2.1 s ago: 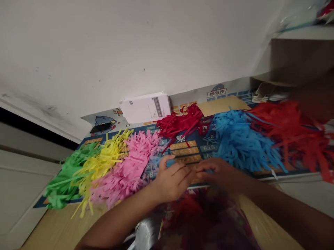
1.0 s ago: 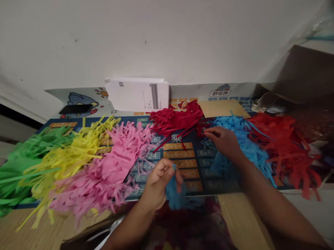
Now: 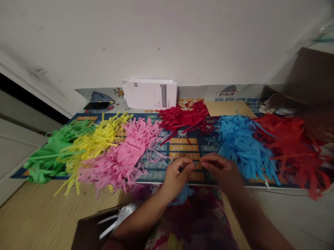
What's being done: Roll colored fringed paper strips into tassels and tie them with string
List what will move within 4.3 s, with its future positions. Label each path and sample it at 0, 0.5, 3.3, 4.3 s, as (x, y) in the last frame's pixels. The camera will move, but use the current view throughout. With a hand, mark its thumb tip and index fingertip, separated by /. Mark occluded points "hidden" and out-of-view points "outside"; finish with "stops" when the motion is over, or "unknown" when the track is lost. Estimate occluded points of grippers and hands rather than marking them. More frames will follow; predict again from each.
white string: hidden hidden outside (189, 170)
left hand: (194, 162)/(193, 166) (196, 174)/(193, 168) (203, 211)/(204, 218) (175, 169)/(175, 167)
right hand: (203, 161)/(203, 159) (196, 172)/(196, 170) outside (189, 174)/(188, 174)

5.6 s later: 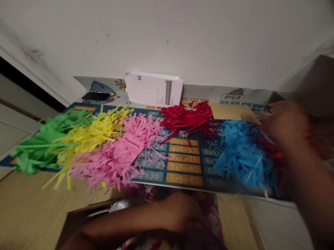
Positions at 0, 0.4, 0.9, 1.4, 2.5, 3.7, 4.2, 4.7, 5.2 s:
red fringed paper strip: (186, 117) (186, 117) (186, 115) (190, 111) (193, 109) (157, 53) (173, 119) (199, 158) (190, 164)
white string: (256, 167) (260, 147) stops
left hand: (200, 219)/(198, 220) (186, 123)/(185, 124) (180, 120)/(178, 121) (192, 122)/(189, 121) (191, 112)/(189, 113) (138, 24)/(142, 24) (156, 110)/(159, 113) (182, 166)/(184, 168) (180, 170)/(185, 168)
right hand: (243, 110)/(244, 109) (194, 119)/(194, 119) (194, 119)/(194, 121) (194, 118)/(194, 120) (195, 117)/(193, 115) (193, 125)/(198, 124) (158, 130)/(148, 121) unknown

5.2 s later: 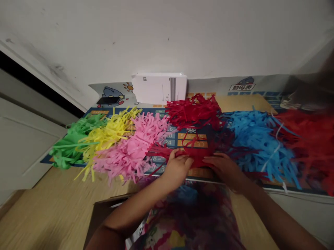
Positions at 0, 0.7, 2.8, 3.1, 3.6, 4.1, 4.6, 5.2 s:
left hand: (189, 163)/(194, 161) (189, 151)/(184, 157) (196, 158)/(200, 155) (189, 161)/(191, 158) (184, 162)/(188, 160) (184, 156)/(182, 159) (184, 155)/(180, 159) (192, 162)/(188, 158)
right hand: (209, 161)/(200, 160) (204, 152)/(211, 157) (205, 156)/(200, 158) (211, 158)/(206, 160) (206, 160)/(200, 159) (203, 155)/(206, 159) (201, 152)/(207, 158) (201, 156)/(202, 160)

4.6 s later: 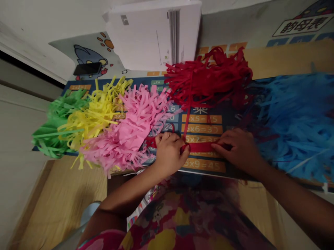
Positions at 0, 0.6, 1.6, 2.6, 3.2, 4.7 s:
red fringed paper strip: (200, 147) (203, 148) (200, 146) (202, 146) (201, 146) (230, 220)
left hand: (188, 145)/(183, 149) (199, 156)/(193, 149) (188, 145)/(186, 147) (198, 148)/(197, 145) (190, 148)/(188, 148) (230, 206)/(231, 207)
right hand: (212, 141)/(218, 148) (212, 149)/(212, 152) (213, 142)/(216, 145) (206, 141)/(209, 143) (214, 144)/(214, 145) (235, 211)/(232, 200)

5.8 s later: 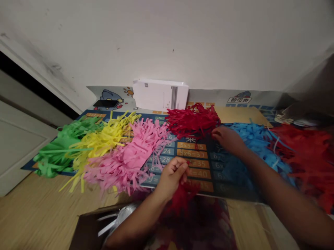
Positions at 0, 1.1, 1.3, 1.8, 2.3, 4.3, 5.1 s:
red fringed paper strip: (183, 194) (203, 196) (203, 196) (199, 198) (201, 199) (194, 193) (189, 195)
white string: (275, 149) (275, 149) (275, 149) (275, 149) (275, 149) (275, 156) (236, 142)
left hand: (189, 162)/(186, 166) (205, 181)/(209, 179) (207, 179)/(207, 179) (210, 187)/(209, 183) (209, 185)/(207, 182) (201, 167)/(199, 166) (199, 168)/(192, 166)
right hand: (213, 134)/(210, 134) (208, 180)/(211, 178) (209, 181)/(209, 178) (207, 184)/(208, 181) (211, 181)/(210, 183) (297, 112)/(290, 123) (234, 140)/(232, 141)

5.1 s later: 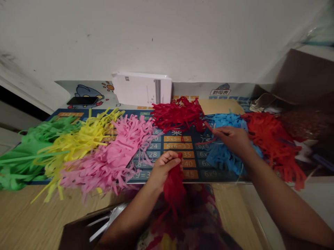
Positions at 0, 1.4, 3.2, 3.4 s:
red fringed paper strip: (175, 186) (155, 208) stops
white string: (214, 132) (210, 159) hidden hidden
left hand: (181, 160)/(177, 158) (147, 210)/(144, 216) (140, 157)/(138, 158) (138, 152)/(131, 152)
right hand: (213, 130)/(212, 132) (198, 163)/(197, 168) unknown

